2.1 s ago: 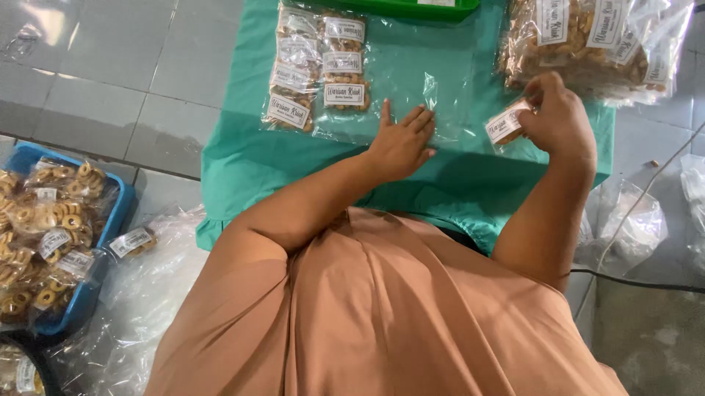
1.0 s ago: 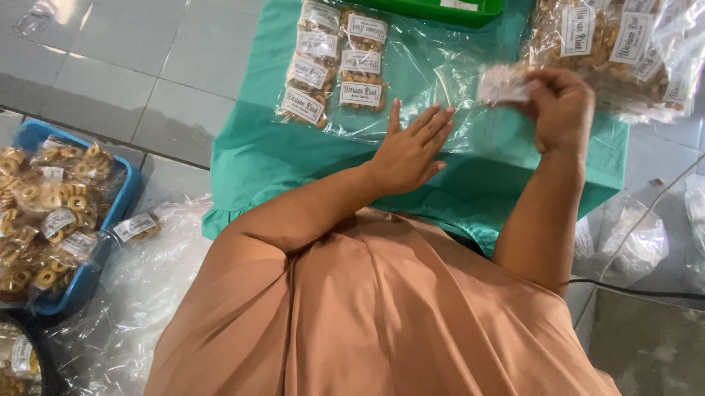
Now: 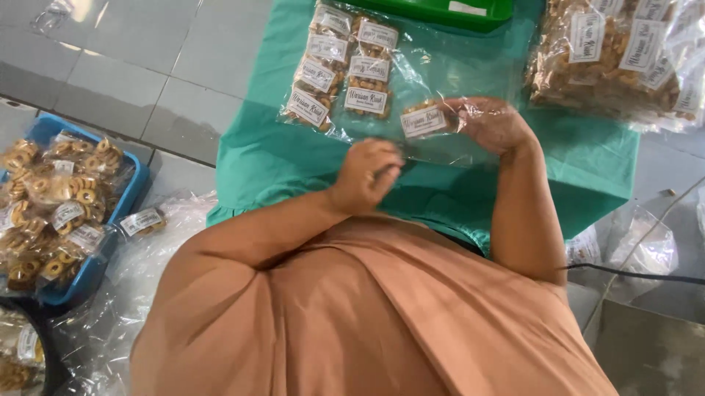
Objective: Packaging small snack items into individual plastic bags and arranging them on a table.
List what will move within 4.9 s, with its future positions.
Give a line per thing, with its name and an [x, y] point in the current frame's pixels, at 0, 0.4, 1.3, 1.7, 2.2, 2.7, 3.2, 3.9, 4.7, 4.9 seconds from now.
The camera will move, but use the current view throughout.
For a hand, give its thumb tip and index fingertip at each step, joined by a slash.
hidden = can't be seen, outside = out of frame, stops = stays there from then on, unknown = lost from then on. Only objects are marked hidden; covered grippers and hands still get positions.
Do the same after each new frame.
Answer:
small labeled snack packet: [424, 120] [392, 119] [373, 124] [359, 120] [354, 120] [355, 120] [353, 121] hidden hidden hidden
left hand: [398, 171]/[404, 166] [364, 131]/[370, 138] [368, 129]/[372, 134] [367, 129]/[372, 137] [370, 133]/[369, 137] [371, 134]/[368, 137] [371, 135]/[368, 138] [379, 139]/[380, 112] [390, 165]/[399, 121] [389, 161]/[400, 116]
right hand: [461, 113]/[446, 99] [432, 118]/[412, 111] [420, 126]/[398, 119] [412, 129]/[388, 117] [417, 110]/[389, 99] [397, 114]/[371, 104] [404, 111]/[378, 102] [520, 137]/[527, 143] [452, 106]/[467, 84] [466, 98]/[474, 87]

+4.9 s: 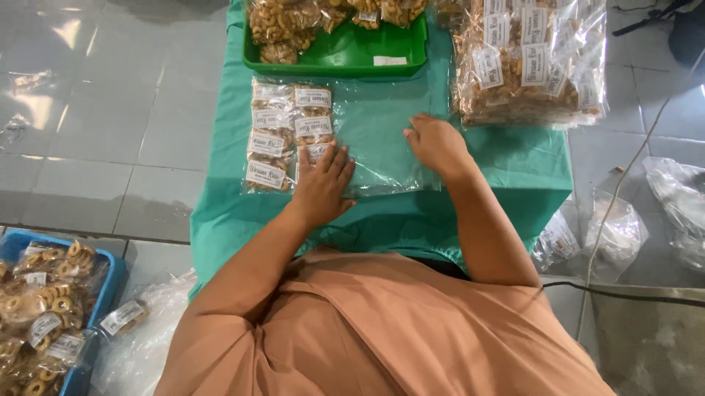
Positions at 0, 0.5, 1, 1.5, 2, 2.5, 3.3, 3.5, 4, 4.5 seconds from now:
small labeled snack packet: hidden hidden outside [350, 69] [375, 158] [377, 163] [388, 174] [382, 167] [374, 179] [371, 171]
left hand: [354, 203]/[353, 162] [352, 186]/[342, 147] [350, 185]/[340, 146] [328, 156]/[305, 115] [384, 170]/[376, 138] [378, 179]/[370, 153] [376, 186]/[376, 169] [374, 174]/[370, 164] [364, 158]/[367, 147] [356, 155]/[357, 157]
right hand: [408, 134]/[413, 122] [364, 84]/[364, 62] [355, 33]/[344, 8] [387, 74]/[366, 58] [405, 155]/[404, 125] [401, 164]/[395, 119] [413, 149]/[420, 119] [419, 139]/[424, 107] [390, 167]/[388, 140] [393, 158]/[392, 155]

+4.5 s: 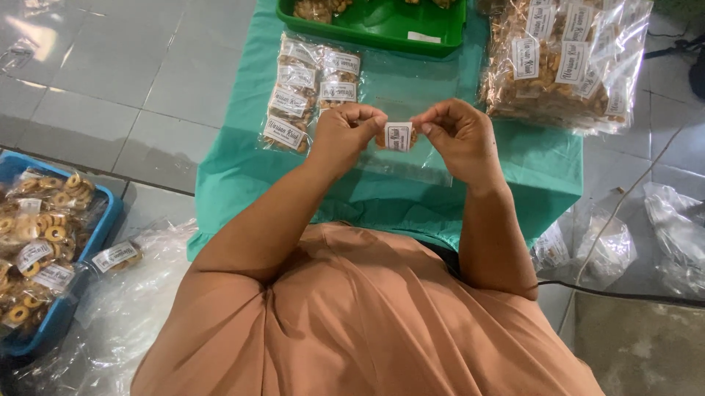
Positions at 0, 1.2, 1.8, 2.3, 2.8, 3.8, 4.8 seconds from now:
small labeled snack packet: [397, 135] [392, 124] [403, 132] [391, 122] [401, 129] [494, 126] [512, 93]
left hand: [384, 117]/[385, 119] [391, 134]/[376, 97] [375, 111]/[390, 123] [382, 123]/[368, 88] [389, 129]/[386, 117] [432, 156]/[430, 129] [419, 160]/[421, 129]
right hand: [421, 125]/[422, 121] [407, 133]/[423, 91] [409, 141]/[422, 93] [418, 132]/[415, 90] [413, 126]/[411, 102] [499, 126]/[506, 100] [528, 85]/[515, 56]

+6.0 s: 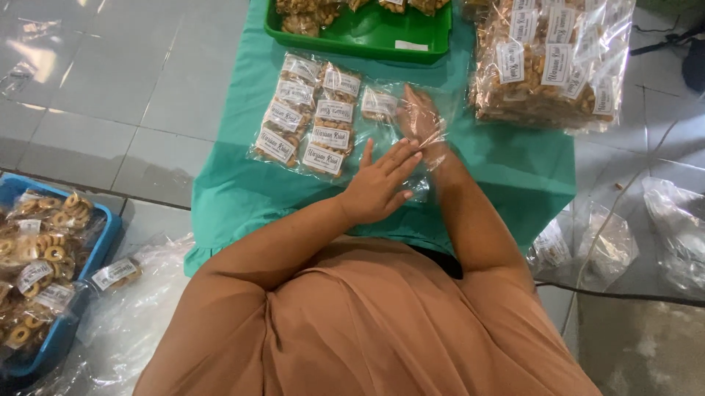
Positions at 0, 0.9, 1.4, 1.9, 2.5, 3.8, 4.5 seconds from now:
small labeled snack packet: [379, 106] [377, 94] [368, 86] stops
small labeled snack packet: hidden hidden hidden hidden hidden [388, 29] [363, 126]
left hand: [413, 193]/[420, 154] [387, 159]/[376, 141] [384, 144]/[377, 126] [394, 149]/[389, 127] [380, 145]/[376, 115] [367, 105]/[355, 69] [348, 105]/[353, 102]
right hand: [393, 106]/[404, 85] [381, 141]/[377, 111] [429, 144]/[431, 120] [406, 126]/[411, 103] [408, 80]/[410, 76] [422, 54]/[404, 36] [404, 124]/[383, 137]

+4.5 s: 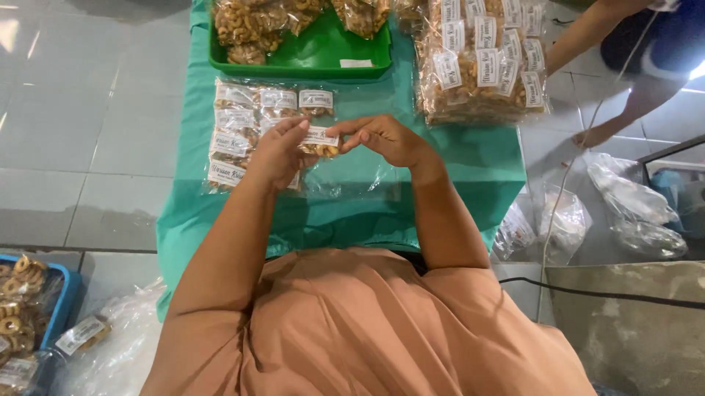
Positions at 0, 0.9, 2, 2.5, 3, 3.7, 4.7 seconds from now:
small labeled snack packet: [319, 141] [314, 138] [316, 136] [318, 132] [322, 130] [328, 131] [363, 102]
left hand: [302, 122]/[307, 118] [312, 131]/[303, 112] [316, 131]/[300, 107] [318, 132]/[301, 106] [324, 131]/[306, 103] [317, 125]/[313, 115] [308, 120]/[309, 108]
right hand: [357, 134]/[340, 148] [356, 132]/[348, 155] [352, 122]/[349, 110] [339, 129]/[339, 97] [333, 131]/[330, 109] [344, 126]/[340, 110] [384, 99]/[383, 84]

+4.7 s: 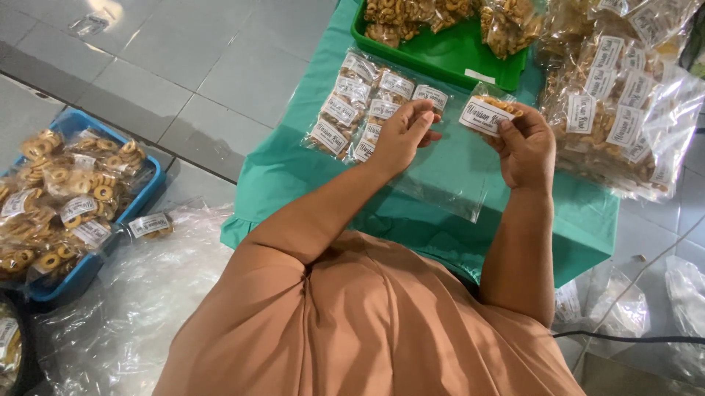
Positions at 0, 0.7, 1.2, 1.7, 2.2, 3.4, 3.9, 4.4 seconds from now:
small labeled snack packet: [488, 116] [534, 165] [531, 168] [499, 153] [454, 133] [419, 123] stops
left hand: [426, 113]/[429, 103] [471, 175]/[476, 147] [466, 188]/[468, 158] [473, 171]/[475, 137] [474, 172]/[478, 134] [445, 164]/[436, 136] [447, 171]/[438, 139] [443, 181]/[441, 149]
right hand: [505, 120]/[510, 106] [545, 166]/[547, 155] [538, 166]/[540, 163] [507, 153]/[509, 145] [473, 133]/[470, 123] [438, 135]/[436, 133] [518, 155]/[500, 142] [436, 133]/[438, 114]

